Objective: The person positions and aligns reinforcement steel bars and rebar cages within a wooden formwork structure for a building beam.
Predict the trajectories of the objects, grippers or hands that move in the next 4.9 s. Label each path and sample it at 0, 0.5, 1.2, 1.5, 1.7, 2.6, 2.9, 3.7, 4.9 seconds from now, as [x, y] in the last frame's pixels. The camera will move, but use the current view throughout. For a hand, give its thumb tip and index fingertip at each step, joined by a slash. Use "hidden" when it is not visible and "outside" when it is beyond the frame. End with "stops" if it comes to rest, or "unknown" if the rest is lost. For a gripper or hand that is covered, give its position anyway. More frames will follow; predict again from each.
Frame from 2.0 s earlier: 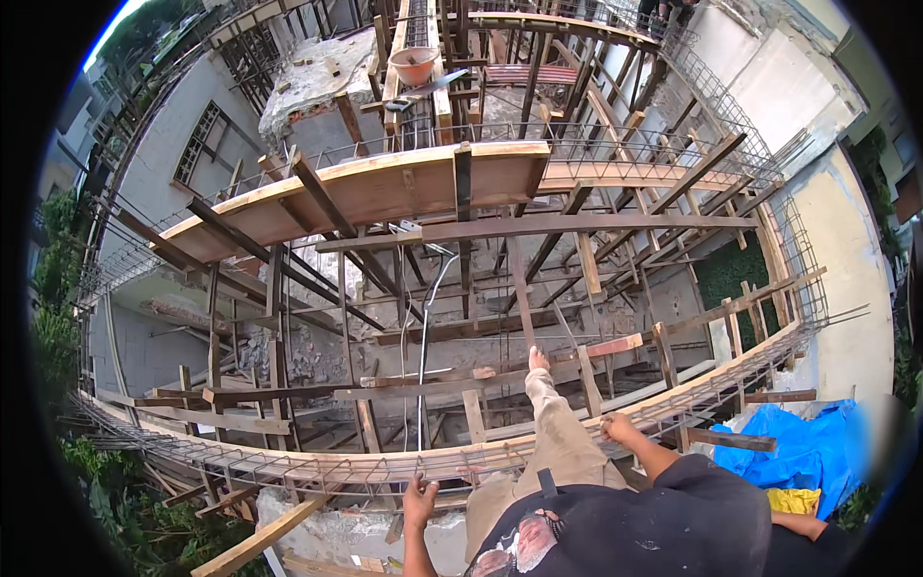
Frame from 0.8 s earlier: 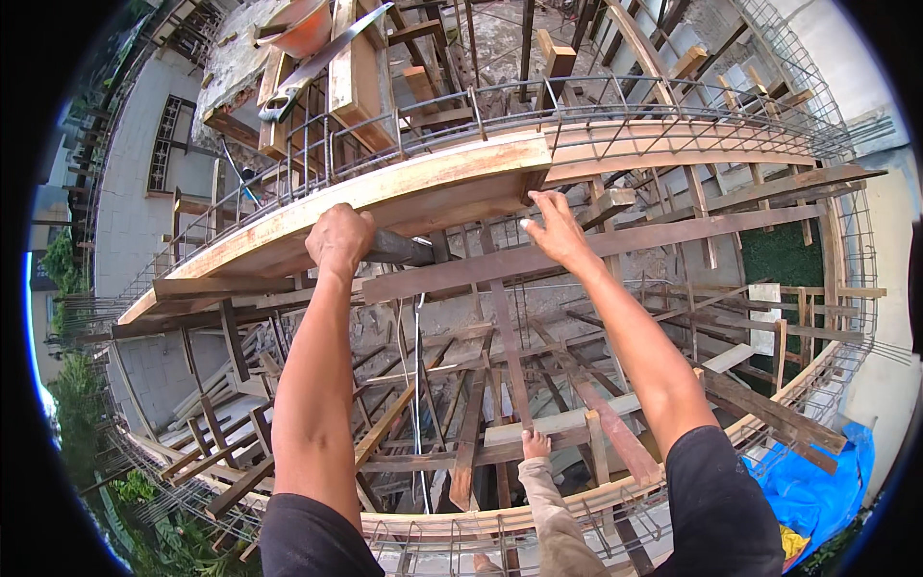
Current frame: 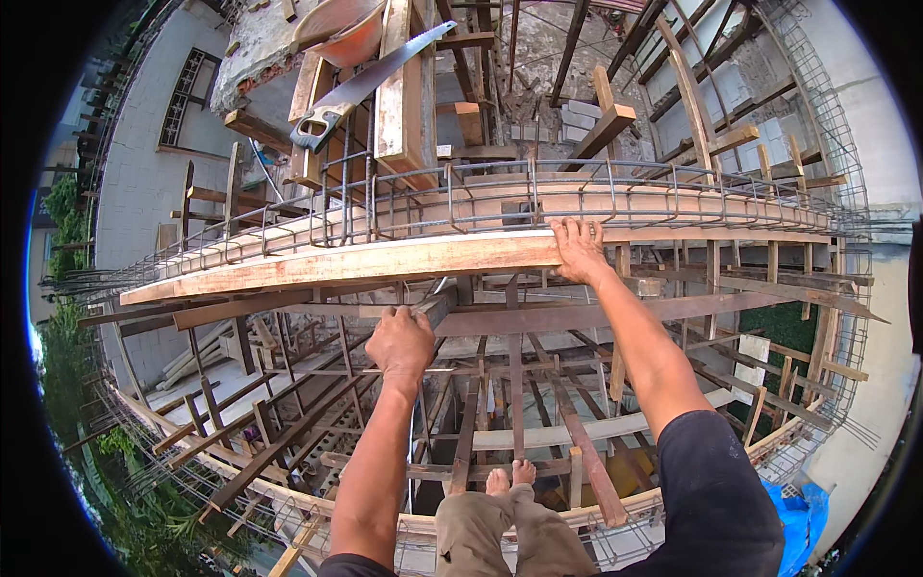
left hand: [417, 316]/[406, 320] [427, 314]/[409, 316] [404, 313]/[398, 319] [405, 313]/[398, 322] [407, 313]/[399, 320] [401, 304]/[390, 299] [274, 286]/[252, 280] [205, 325]/[209, 335] [298, 174]/[297, 177]
right hand: [556, 273]/[554, 222] [566, 282]/[563, 237] [562, 284]/[563, 242] [562, 273]/[555, 243] [563, 273]/[556, 243] [427, 307]/[419, 316] [437, 313]/[439, 316] [441, 332]/[448, 331] [441, 319]/[450, 318]

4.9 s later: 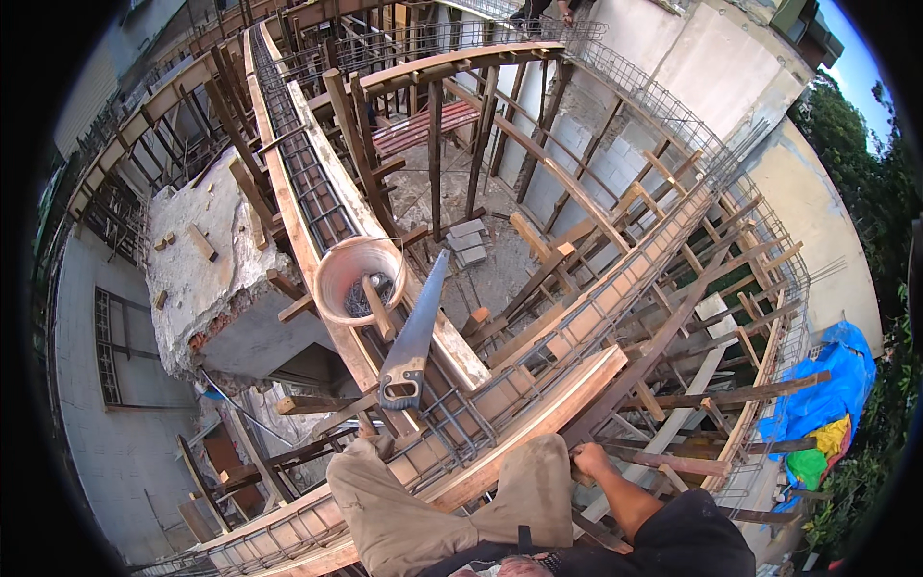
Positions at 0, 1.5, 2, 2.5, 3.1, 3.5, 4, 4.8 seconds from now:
left hand: [361, 423]/[360, 425] [325, 407]/[317, 417] [330, 417]/[315, 416] [326, 412]/[314, 414] [336, 411]/[326, 418] [310, 398]/[307, 410] [214, 197]/[214, 198] [197, 287]/[199, 296]
right hand: [572, 454]/[572, 450] [354, 85]/[363, 61] [374, 83]/[363, 68] [374, 79]/[365, 64] [384, 90]/[376, 70] [375, 87]/[375, 72] [382, 98]/[388, 92] [393, 106]/[407, 94]

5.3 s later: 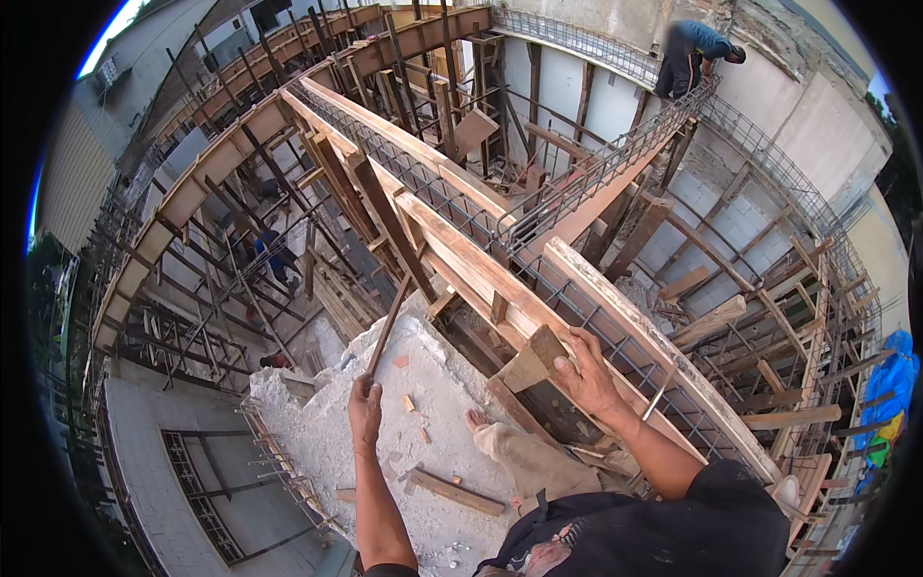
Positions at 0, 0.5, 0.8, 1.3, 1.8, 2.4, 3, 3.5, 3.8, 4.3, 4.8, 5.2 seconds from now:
long steel rebar cage: [622, 160] [622, 160] [611, 160] [611, 172] [603, 162] [612, 159] [600, 156] [608, 146] [603, 155] stops
left hand: [378, 393]/[369, 382] [502, 276]/[496, 270] [529, 257]/[515, 241] [499, 272]/[508, 262] [515, 212]/[506, 215] [520, 225]/[512, 230] [488, 236]/[479, 239] [496, 216]/[487, 221] [494, 222]/[487, 224] [491, 250]/[482, 254] [494, 250]/[487, 254] [496, 258]/[492, 263]
right hand: [559, 362]/[566, 339] [523, 350]/[531, 342] [529, 353]/[536, 346] [540, 351]/[549, 353] [541, 344]/[545, 346] [545, 356]/[547, 353] [550, 352]/[554, 352] [550, 350]/[554, 351] [548, 346]/[552, 347] [546, 348]/[547, 347] [542, 342]/[546, 343] [546, 348]/[549, 346]

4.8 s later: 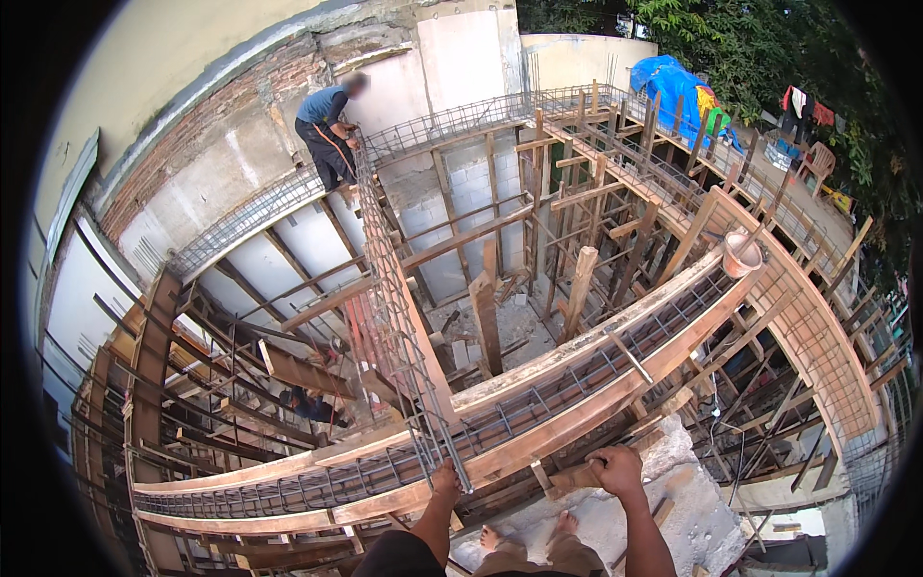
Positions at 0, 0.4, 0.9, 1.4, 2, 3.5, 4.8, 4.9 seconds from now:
long steel rebar cage: [388, 293] [392, 295] [395, 316] [398, 298] [396, 300] [387, 296] [391, 298] [394, 300]
left hand: [450, 459]/[452, 467] [458, 460]/[461, 465] [439, 420]/[427, 413] [391, 321]/[388, 323] [466, 457]/[450, 453] [443, 456]/[453, 469] [462, 457]/[468, 463] [458, 469]/[460, 471]
right hand: [592, 462]/[591, 458] [597, 459]/[593, 456] [616, 461]/[611, 456] [619, 459]/[615, 455] [612, 460]/[610, 455] [597, 464]/[592, 462] stops

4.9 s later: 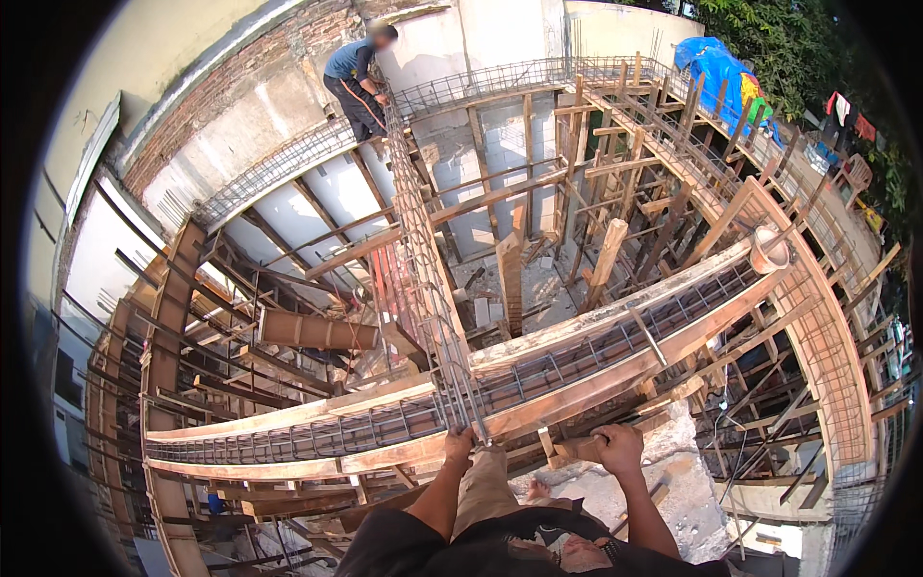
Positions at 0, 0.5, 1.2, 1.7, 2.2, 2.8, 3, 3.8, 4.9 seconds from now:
left hand: [467, 427]/[469, 429] [450, 541]/[445, 539] [463, 543]/[466, 543] [465, 566]/[469, 566] [426, 536]/[426, 533] [330, 510]/[319, 505] [333, 506]/[328, 506] [356, 516]/[349, 514] [331, 505]/[331, 506]
right hand: [597, 437]/[594, 433] [595, 433]/[592, 427] [611, 415]/[607, 411] [609, 409]/[606, 405] [600, 424]/[600, 419] [451, 423]/[449, 409] [416, 404]/[424, 381] [357, 273]/[364, 247] [569, 435]/[575, 418]

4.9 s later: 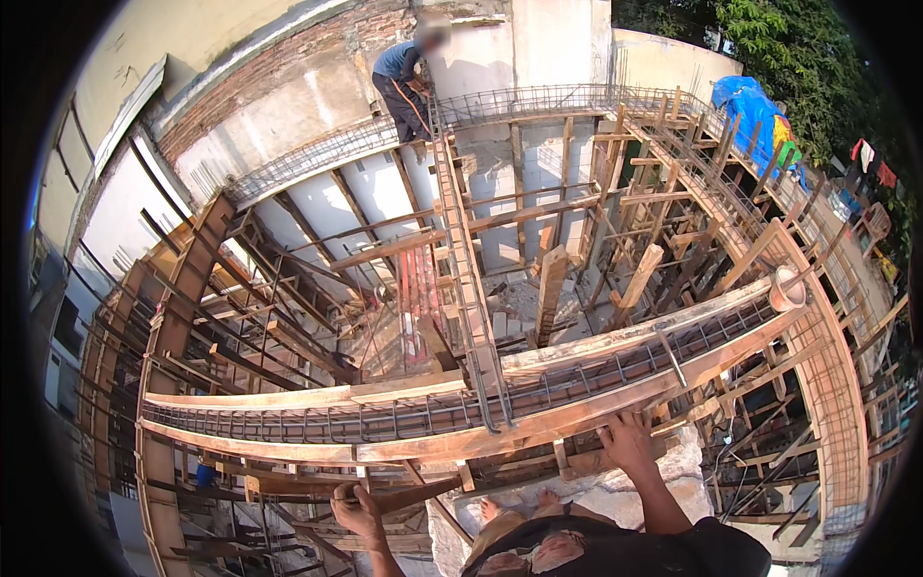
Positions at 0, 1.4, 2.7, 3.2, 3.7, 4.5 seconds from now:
left hand: [357, 486]/[355, 487] [358, 481]/[354, 479] [363, 474]/[360, 473] [356, 479]/[352, 478] [354, 484]/[351, 485] [340, 481]/[331, 485]
right hand: [601, 436]/[609, 420] [620, 430]/[630, 423] [630, 421]/[635, 415] [624, 427]/[631, 420] [613, 445]/[622, 426] [612, 440]/[618, 435]

